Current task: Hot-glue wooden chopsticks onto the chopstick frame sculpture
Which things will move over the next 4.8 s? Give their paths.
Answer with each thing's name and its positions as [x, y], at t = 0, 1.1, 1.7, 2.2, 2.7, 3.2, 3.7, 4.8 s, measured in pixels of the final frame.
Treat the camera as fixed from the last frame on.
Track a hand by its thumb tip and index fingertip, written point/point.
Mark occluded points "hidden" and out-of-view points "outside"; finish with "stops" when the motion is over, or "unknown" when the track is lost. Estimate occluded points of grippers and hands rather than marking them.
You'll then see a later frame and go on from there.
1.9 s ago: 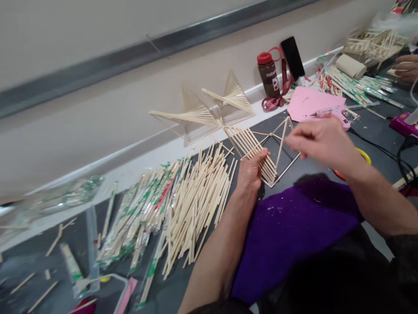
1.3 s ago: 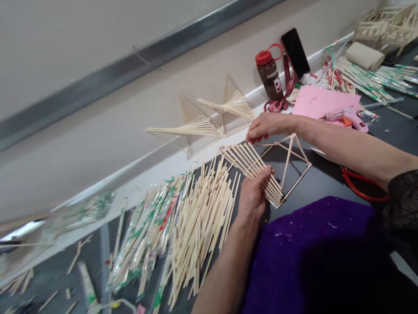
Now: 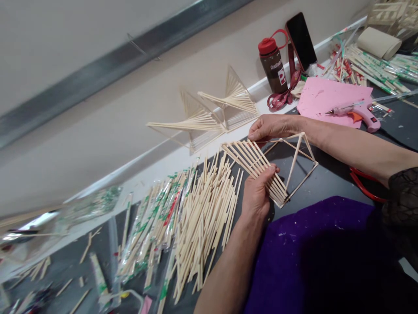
right hand: [245, 142]/[255, 144] [251, 140]/[258, 146] [248, 143]/[260, 146] [248, 144]/[259, 146] [257, 143]/[260, 148] [257, 143]/[261, 148] [254, 142]/[258, 148] [254, 135]/[256, 140]

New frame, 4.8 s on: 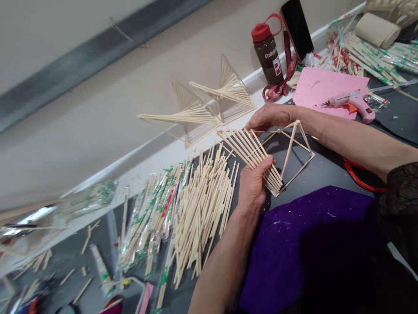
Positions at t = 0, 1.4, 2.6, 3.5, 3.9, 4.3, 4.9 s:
pink hot glue gun: [353, 101] [353, 99] [278, 81] [267, 97] stops
right hand: [247, 127]/[249, 132] [361, 114]/[364, 118] [277, 95]/[283, 105] [266, 106]/[278, 117] [269, 108]/[279, 118] stops

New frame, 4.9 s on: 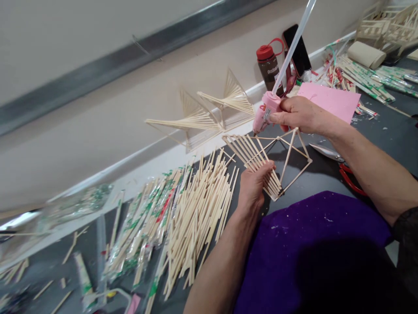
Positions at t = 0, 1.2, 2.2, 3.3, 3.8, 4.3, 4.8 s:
pink hot glue gun: [268, 110] [269, 110] [279, 85] [343, 115] stops
right hand: [268, 118]/[277, 129] [271, 118]/[281, 128] [277, 91]/[283, 107] [341, 115]/[346, 116] [284, 120]/[283, 125] [256, 137]/[256, 140] [253, 139]/[252, 138]

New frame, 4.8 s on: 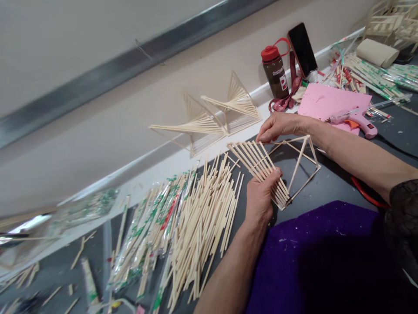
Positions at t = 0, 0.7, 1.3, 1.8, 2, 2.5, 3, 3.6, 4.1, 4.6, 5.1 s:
left hand: [283, 170]/[278, 171] [282, 169]/[277, 171] [282, 170]/[277, 172] [283, 170]/[277, 171] [282, 170]/[276, 171] [282, 170]/[276, 171] [282, 169]/[278, 171] [283, 170]/[278, 172] [283, 171]/[277, 173] [276, 174]/[271, 175] [274, 176]/[269, 177]

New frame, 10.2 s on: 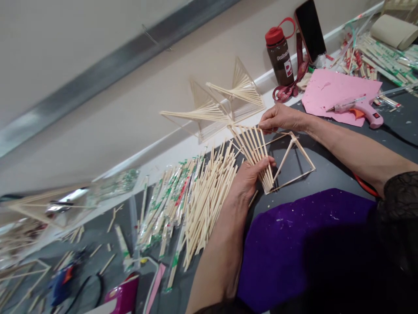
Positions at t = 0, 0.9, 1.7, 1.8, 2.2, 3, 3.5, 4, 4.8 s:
left hand: [274, 158]/[272, 162] [271, 155]/[270, 156] [272, 161]/[272, 160] [271, 164]/[272, 161] [272, 169]/[274, 169] stops

